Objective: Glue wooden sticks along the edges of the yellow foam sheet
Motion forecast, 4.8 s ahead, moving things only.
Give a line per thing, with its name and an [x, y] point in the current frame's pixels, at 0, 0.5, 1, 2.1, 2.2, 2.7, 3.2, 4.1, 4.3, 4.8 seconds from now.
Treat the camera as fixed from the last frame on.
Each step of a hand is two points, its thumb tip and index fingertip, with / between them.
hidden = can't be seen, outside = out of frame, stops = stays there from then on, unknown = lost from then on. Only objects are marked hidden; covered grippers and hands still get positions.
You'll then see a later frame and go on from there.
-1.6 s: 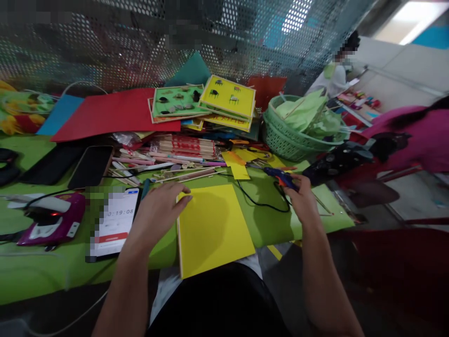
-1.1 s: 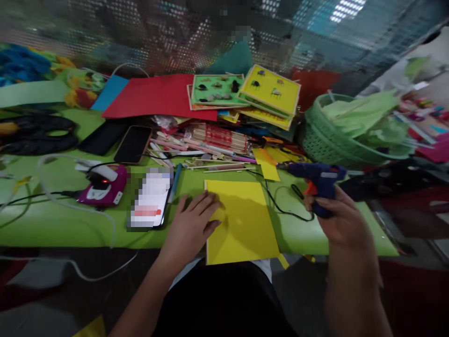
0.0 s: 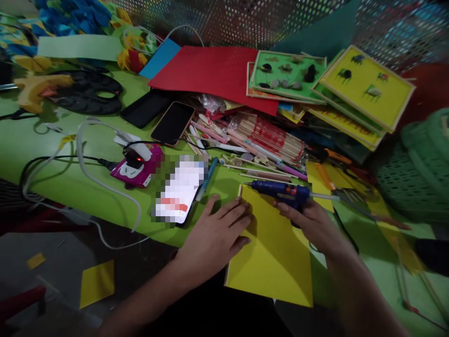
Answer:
blue hot glue gun: [286, 192] [286, 194] [285, 194] [289, 196] [290, 196] [290, 195] [290, 196] [290, 196] [293, 198] [294, 197]
right hand: [276, 204]/[270, 200] [275, 207]/[267, 197] [275, 208]/[267, 197] [278, 208]/[271, 197] [280, 208]/[272, 198] [278, 207]/[270, 197] [279, 208]/[272, 197] [281, 208]/[280, 212] stops

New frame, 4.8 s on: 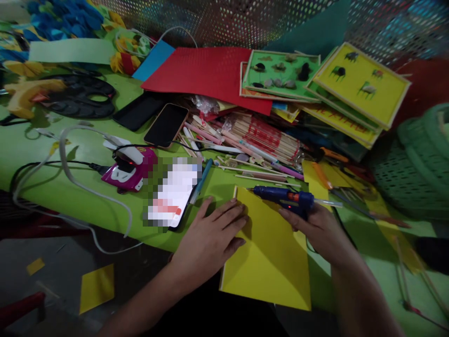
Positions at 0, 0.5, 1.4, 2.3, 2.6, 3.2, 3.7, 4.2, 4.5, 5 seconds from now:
blue hot glue gun: [290, 198] [291, 199] [290, 198] [289, 198] [283, 197] [279, 197] [286, 198] [287, 198] [293, 199] [296, 200]
right hand: [279, 211]/[278, 214] [281, 212]/[277, 211] [280, 210]/[280, 216] [280, 210]/[279, 212] [274, 209]/[270, 203] [269, 209]/[266, 199] [277, 211]/[274, 209] [277, 210]/[275, 211] [284, 212]/[282, 214] [285, 212]/[291, 219]

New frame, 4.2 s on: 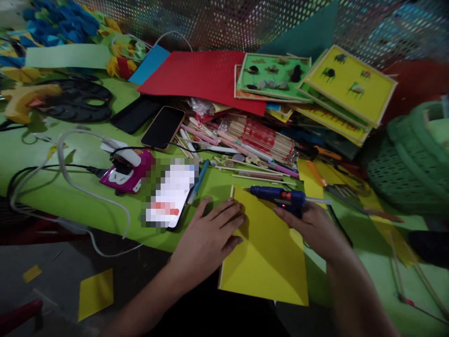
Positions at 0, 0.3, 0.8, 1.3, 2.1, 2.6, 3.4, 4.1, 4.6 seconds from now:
blue hot glue gun: [283, 197] [288, 198] [291, 198] [289, 197] [290, 199] [290, 198] [301, 200] [293, 201] [293, 200]
right hand: [273, 208]/[272, 209] [279, 210]/[279, 212] [281, 210]/[287, 216] [279, 209]/[283, 216] [281, 210]/[295, 224] [279, 210]/[285, 217] [291, 211]/[287, 211] [284, 211]/[281, 211] [284, 211]/[283, 211]

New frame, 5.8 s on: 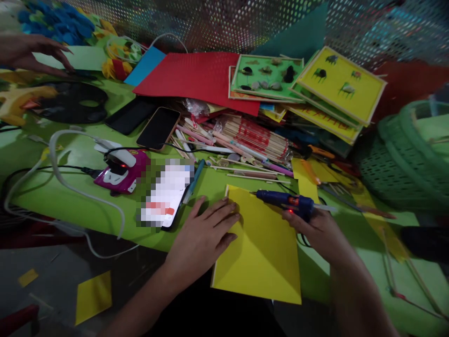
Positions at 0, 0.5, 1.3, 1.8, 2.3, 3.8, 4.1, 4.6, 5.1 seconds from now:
left hand: [235, 232]/[242, 219] [233, 232]/[241, 218] [233, 232]/[242, 219] [233, 231]/[242, 217] [233, 232]/[241, 218] [237, 242]/[248, 220] [238, 242]/[244, 223] stops
right hand: [281, 211]/[284, 214] [282, 211]/[285, 214] [282, 211]/[284, 213] [284, 211]/[288, 215] [284, 211]/[288, 214] [285, 212]/[289, 216] [290, 211]/[294, 218] stops

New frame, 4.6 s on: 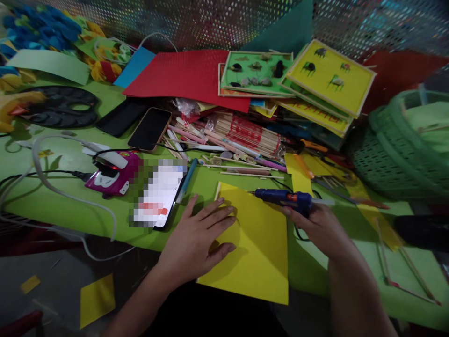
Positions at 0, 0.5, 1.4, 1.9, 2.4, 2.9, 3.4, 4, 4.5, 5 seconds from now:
left hand: [233, 243]/[238, 221] [233, 242]/[239, 222] [231, 237]/[237, 221] [231, 237]/[238, 221] [229, 234]/[236, 221] stops
right hand: [280, 207]/[286, 214] [280, 207]/[289, 215] [284, 208]/[295, 219] [279, 208]/[289, 215] [280, 208]/[287, 215] [280, 208]/[288, 216] [278, 207]/[286, 214] stops

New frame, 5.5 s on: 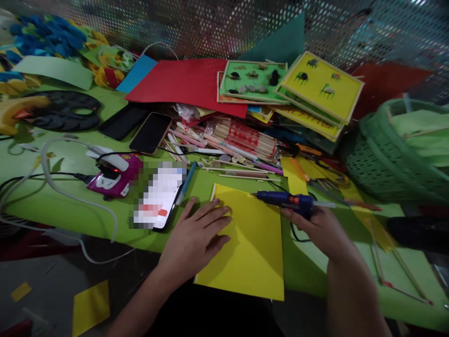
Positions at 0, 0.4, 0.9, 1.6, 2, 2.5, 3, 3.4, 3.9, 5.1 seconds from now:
blue hot glue gun: [290, 200] [287, 201] [292, 199] [283, 200] [282, 200] [284, 200] [281, 200] [286, 201] [287, 200] [293, 199]
left hand: [227, 234]/[234, 222] [227, 235]/[233, 222] [225, 233]/[231, 222] [247, 255]/[252, 227] [246, 254]/[251, 227] [245, 255]/[249, 228] [245, 255]/[250, 228] stops
right hand: [281, 209]/[290, 217] [279, 209]/[288, 216] [282, 209]/[292, 217] [276, 209]/[278, 213] [274, 208]/[278, 211] [274, 209]/[281, 216] [274, 209]/[277, 211] [277, 209]/[281, 215] [278, 209]/[283, 215] [283, 209]/[292, 218]

